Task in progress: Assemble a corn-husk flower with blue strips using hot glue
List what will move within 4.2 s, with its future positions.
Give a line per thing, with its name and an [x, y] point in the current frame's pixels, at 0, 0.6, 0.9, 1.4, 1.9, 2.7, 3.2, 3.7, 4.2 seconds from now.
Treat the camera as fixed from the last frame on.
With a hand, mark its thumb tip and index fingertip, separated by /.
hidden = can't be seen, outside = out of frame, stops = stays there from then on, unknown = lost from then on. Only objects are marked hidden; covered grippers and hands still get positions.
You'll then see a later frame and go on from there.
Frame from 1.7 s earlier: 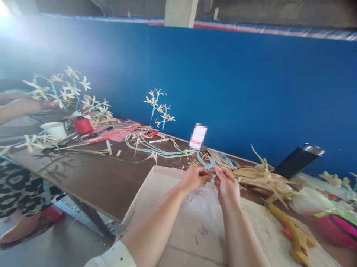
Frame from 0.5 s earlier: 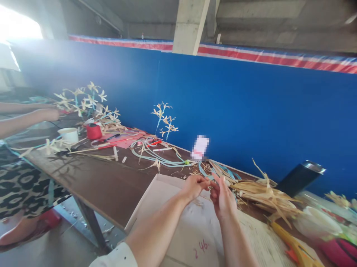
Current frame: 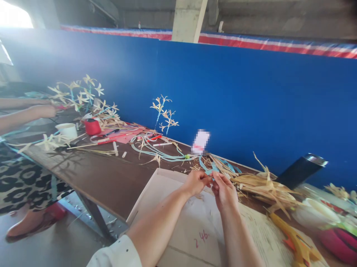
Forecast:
small thin corn-husk piece: [211, 179] [212, 179] [213, 179] [212, 177] [209, 174] [212, 179] [212, 179] [209, 174] [195, 163]
left hand: [211, 178]/[210, 184] [212, 178]/[211, 187] [213, 182]/[213, 183] [212, 179]/[210, 182] [209, 174]/[208, 179] [210, 179]/[210, 186] [211, 179]/[211, 182] [206, 173]/[207, 176] [196, 165]/[197, 166]
right hand: [214, 173]/[213, 173] [214, 172]/[214, 174] [216, 172]/[216, 171] [215, 171]/[215, 170] [214, 173]/[214, 170] [214, 173]/[214, 174] [215, 173]/[215, 173] [220, 172]/[221, 168] [229, 176]/[230, 174]

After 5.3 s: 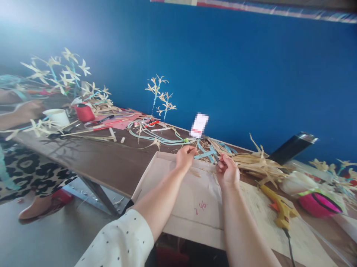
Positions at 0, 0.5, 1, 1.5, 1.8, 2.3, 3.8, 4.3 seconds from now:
left hand: [196, 149]/[197, 152] [195, 150]/[196, 152] [195, 149]/[196, 152] [196, 149]/[197, 152] [194, 146]/[195, 150] [194, 146]/[195, 150] [200, 143]/[200, 146] [199, 144]/[200, 147]
right hand: [224, 155]/[222, 155] [207, 159]/[205, 161] [208, 158]/[206, 158] [207, 158]/[205, 157] [207, 158]/[205, 159] [206, 159]/[204, 162] [209, 158]/[207, 158] [209, 159]/[206, 161]

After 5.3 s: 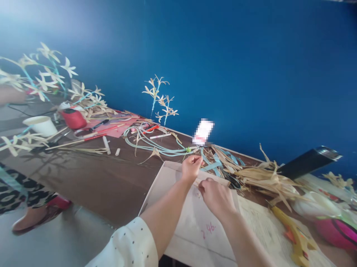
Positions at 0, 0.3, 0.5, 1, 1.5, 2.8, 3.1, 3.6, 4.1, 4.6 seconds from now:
small thin corn-husk piece: [201, 156] [201, 157] [202, 156] [202, 158] [202, 157] [205, 162] [206, 163] [209, 164] [210, 168] [208, 165]
left hand: [202, 158]/[202, 159] [202, 159]/[203, 160] [202, 159]/[203, 160] [202, 159]/[203, 161] [203, 160]/[204, 161] [203, 160]/[204, 162] [204, 161]/[205, 162] [207, 162]/[207, 164] stops
right hand: [205, 187]/[202, 191] [205, 187]/[202, 188] [205, 187]/[202, 189] [208, 184]/[204, 185] [205, 184]/[204, 184] [208, 165]/[208, 164] [210, 167]/[208, 165] [214, 169]/[212, 166] [211, 172]/[209, 169] [208, 171]/[206, 170]

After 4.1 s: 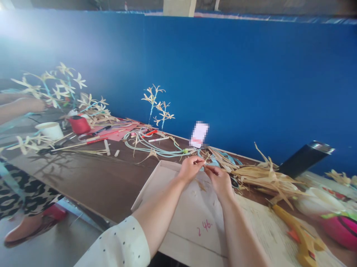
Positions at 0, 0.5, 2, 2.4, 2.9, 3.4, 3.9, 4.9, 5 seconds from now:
small thin corn-husk piece: [205, 165] [203, 163] [212, 167] stops
left hand: [204, 162]/[205, 163] [203, 161]/[203, 162] [211, 169]/[210, 169] [211, 170]/[210, 170] [210, 171]/[209, 172] [210, 171]/[210, 173] [210, 166]/[209, 171] [213, 170]/[211, 171] [213, 170]/[211, 170]
right hand: [205, 168]/[204, 167] [203, 168]/[202, 168] [217, 163]/[218, 162] [219, 162]/[219, 162] [219, 162]/[220, 161] [217, 162]/[219, 162] [220, 162]/[222, 162] [217, 162]/[217, 163] [217, 162]/[217, 163]

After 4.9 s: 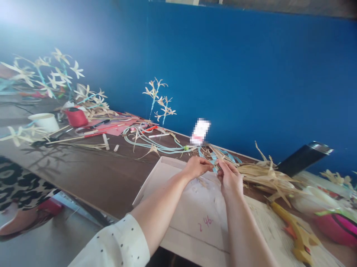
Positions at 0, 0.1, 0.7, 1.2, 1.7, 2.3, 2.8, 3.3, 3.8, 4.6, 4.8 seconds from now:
small thin corn-husk piece: [215, 165] [215, 165] [215, 164] [216, 165] [203, 167] [208, 164] [204, 157] [199, 150] [204, 154] stops
left hand: [215, 167]/[212, 168] [215, 167]/[212, 167] [216, 165]/[213, 168] [216, 167]/[213, 167] [202, 172]/[200, 174] [205, 163]/[202, 163] [204, 158]/[203, 161] [195, 154]/[197, 155] [201, 157]/[202, 159] stops
right hand: [219, 160]/[219, 160] [219, 159]/[219, 160] [218, 160]/[218, 161] [219, 160]/[219, 161] [220, 160]/[220, 162] [215, 161]/[215, 163] [224, 159]/[222, 162] [244, 156]/[244, 159] [228, 157]/[231, 158] [235, 160]/[237, 171] [248, 161]/[249, 171]

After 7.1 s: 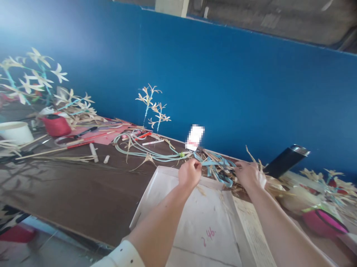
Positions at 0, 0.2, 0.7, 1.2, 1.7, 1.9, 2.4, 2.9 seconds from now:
long flat corn-husk strip: hidden hidden hidden [237, 162] [230, 150] [237, 151] [218, 149] [204, 160]
right hand: [234, 166]/[235, 163] [217, 176]/[218, 177] [218, 174]/[220, 172] [239, 161]/[236, 164] [232, 164]/[234, 155] [229, 165]/[234, 153] [218, 162]/[215, 166] [210, 170]/[208, 167]

